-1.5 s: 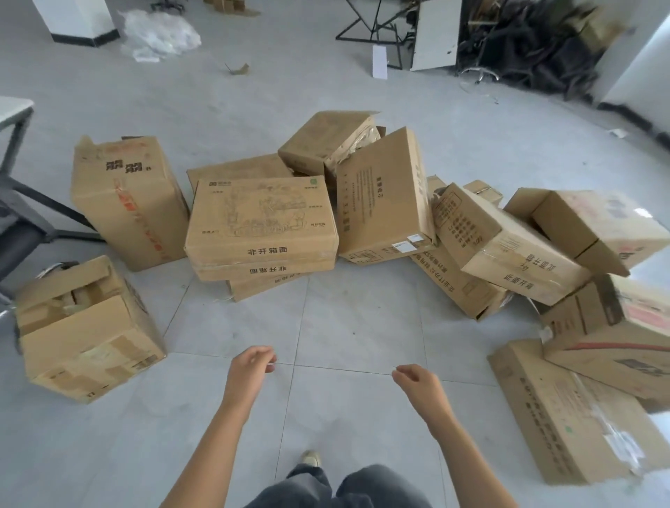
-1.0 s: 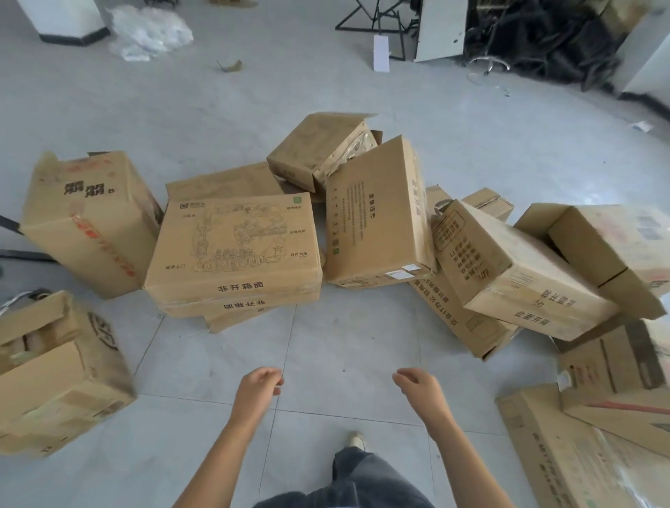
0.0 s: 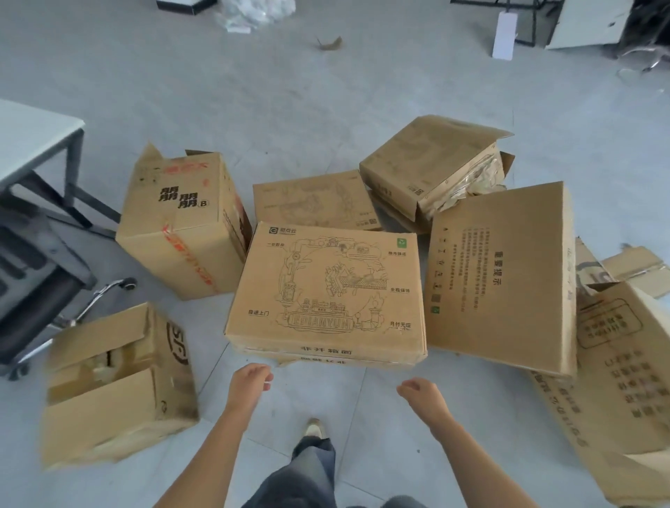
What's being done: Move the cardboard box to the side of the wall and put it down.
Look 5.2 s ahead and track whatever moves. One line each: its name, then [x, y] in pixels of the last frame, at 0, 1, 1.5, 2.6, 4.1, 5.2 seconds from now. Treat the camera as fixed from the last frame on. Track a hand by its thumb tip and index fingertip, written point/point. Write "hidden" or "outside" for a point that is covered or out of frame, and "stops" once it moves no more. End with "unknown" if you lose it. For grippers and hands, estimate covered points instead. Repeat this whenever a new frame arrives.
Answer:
cardboard box with line drawing: [329, 293] [328, 291] [327, 292] [330, 279] [107, 351] outside
left hand: [267, 369]/[273, 373] [257, 322]/[249, 316] [247, 323]/[227, 320] [239, 242]/[210, 237] outside unknown
right hand: [397, 388]/[400, 387] [404, 341]/[421, 332] [405, 347]/[416, 349] [432, 241]/[449, 240] [122, 121]/[125, 119] unknown

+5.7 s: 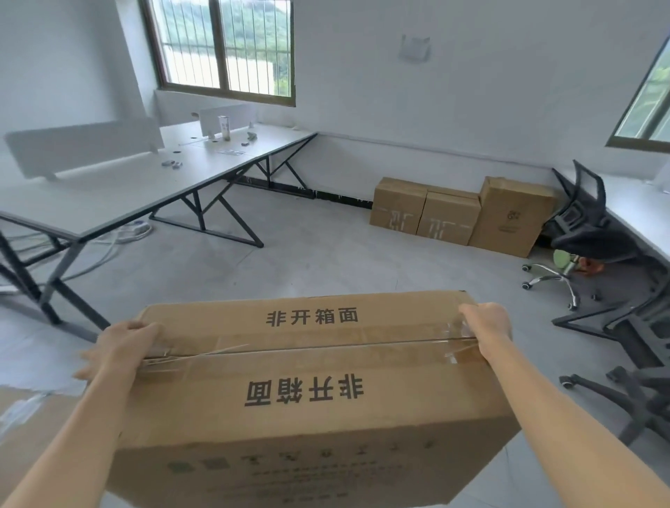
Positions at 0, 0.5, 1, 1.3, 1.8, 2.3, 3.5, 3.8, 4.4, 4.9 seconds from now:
cardboard box with line drawing: [312, 396] [317, 324] [347, 289] [350, 274] [368, 243] [381, 227] [363, 189] [376, 184] [424, 162] [435, 167]
left hand: [158, 332]/[154, 333] [205, 234]/[203, 239] [267, 195]/[270, 202] [280, 190]/[283, 197] [310, 163]/[311, 169] [338, 156]/[339, 159] [331, 134]/[330, 138] [347, 127]/[345, 131] [392, 115]/[392, 117] unknown
right hand: [460, 313]/[463, 322] [429, 262]/[427, 266] [445, 223]/[443, 228] [439, 213]/[436, 214] [435, 180]/[437, 184] [440, 177]/[440, 180] [406, 151]/[408, 153] [418, 142]/[419, 145] [461, 119]/[461, 122] unknown

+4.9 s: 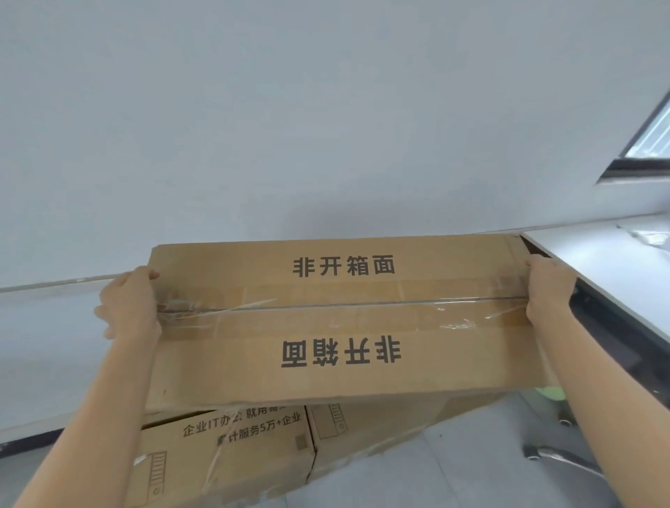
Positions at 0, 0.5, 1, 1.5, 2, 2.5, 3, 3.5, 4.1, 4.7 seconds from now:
cardboard box with line drawing: [317, 358] [330, 314] [344, 304] [345, 305] [349, 305] [351, 306] [351, 306] [351, 306] hidden hidden

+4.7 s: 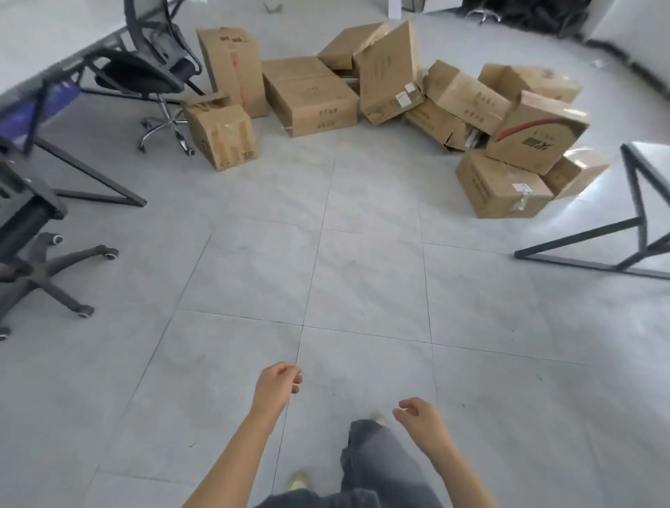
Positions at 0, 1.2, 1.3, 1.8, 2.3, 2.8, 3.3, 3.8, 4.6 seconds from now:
left hand: [297, 371]/[302, 379] [387, 121]/[390, 121] [391, 120]/[395, 121] [414, 90]/[417, 90] [411, 76]/[414, 77] [412, 46]/[415, 45] [415, 21]/[415, 27] [418, 25]/[421, 24] [412, 28]/[415, 24]
right hand: [394, 412]/[397, 407] [442, 141]/[442, 145] [444, 138]/[445, 142] [460, 97]/[459, 101] [450, 87]/[448, 92] [443, 62]/[442, 67] [440, 43]/[439, 48] [448, 26]/[446, 29] [435, 13]/[433, 16]

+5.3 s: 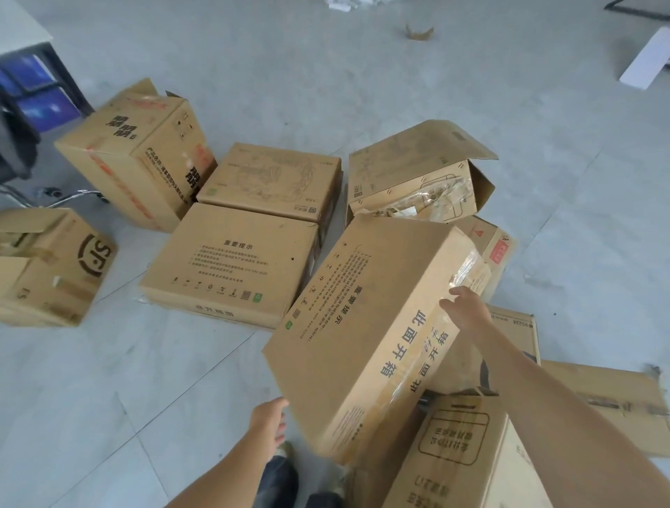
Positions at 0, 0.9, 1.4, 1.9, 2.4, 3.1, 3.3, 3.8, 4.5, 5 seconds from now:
cardboard box with handwriting on tape: [377, 333] [385, 335] [384, 337] [379, 371] [260, 393] outside outside outside hidden hidden
left hand: [286, 405]/[285, 412] [317, 410]/[318, 435] [317, 419]/[315, 436] [236, 450]/[255, 456] outside unknown
right hand: [443, 302]/[449, 290] [435, 258]/[458, 225] [443, 262]/[460, 230] [406, 233]/[419, 218] [317, 214]/[338, 180] outside outside outside unknown

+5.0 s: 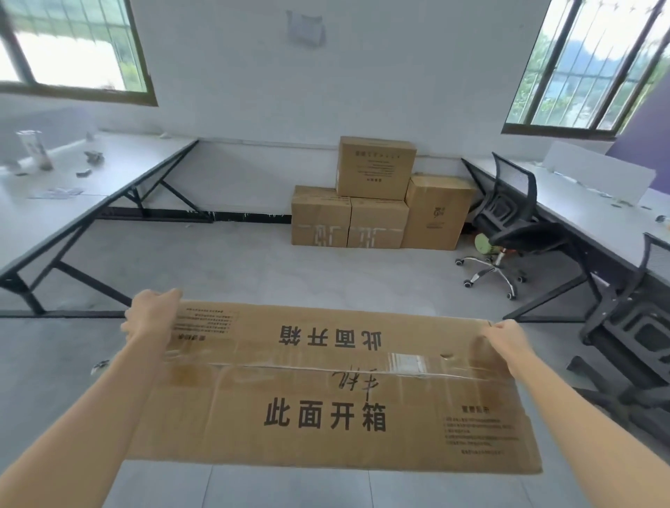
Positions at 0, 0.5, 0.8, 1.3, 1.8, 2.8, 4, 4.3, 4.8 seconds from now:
cardboard box with handwriting on tape: [335, 384] [312, 297] [315, 247] [341, 208] [346, 180] [374, 158] [377, 146] [379, 147] [380, 153]
left hand: [175, 293]/[172, 306] [190, 248]/[187, 260] [217, 204]/[215, 214] [272, 171]/[271, 177] [287, 155]/[286, 161] [333, 134]/[332, 138] [337, 134]/[339, 134] [340, 135]/[342, 136] [341, 140]/[342, 143]
right hand: [479, 335]/[485, 342] [403, 246]/[408, 247] [398, 209]/[399, 213] [410, 186]/[410, 191] [402, 160]/[400, 165] [418, 147]/[419, 151] [414, 134]/[417, 136] [415, 139]/[414, 138] [415, 146]/[416, 149]

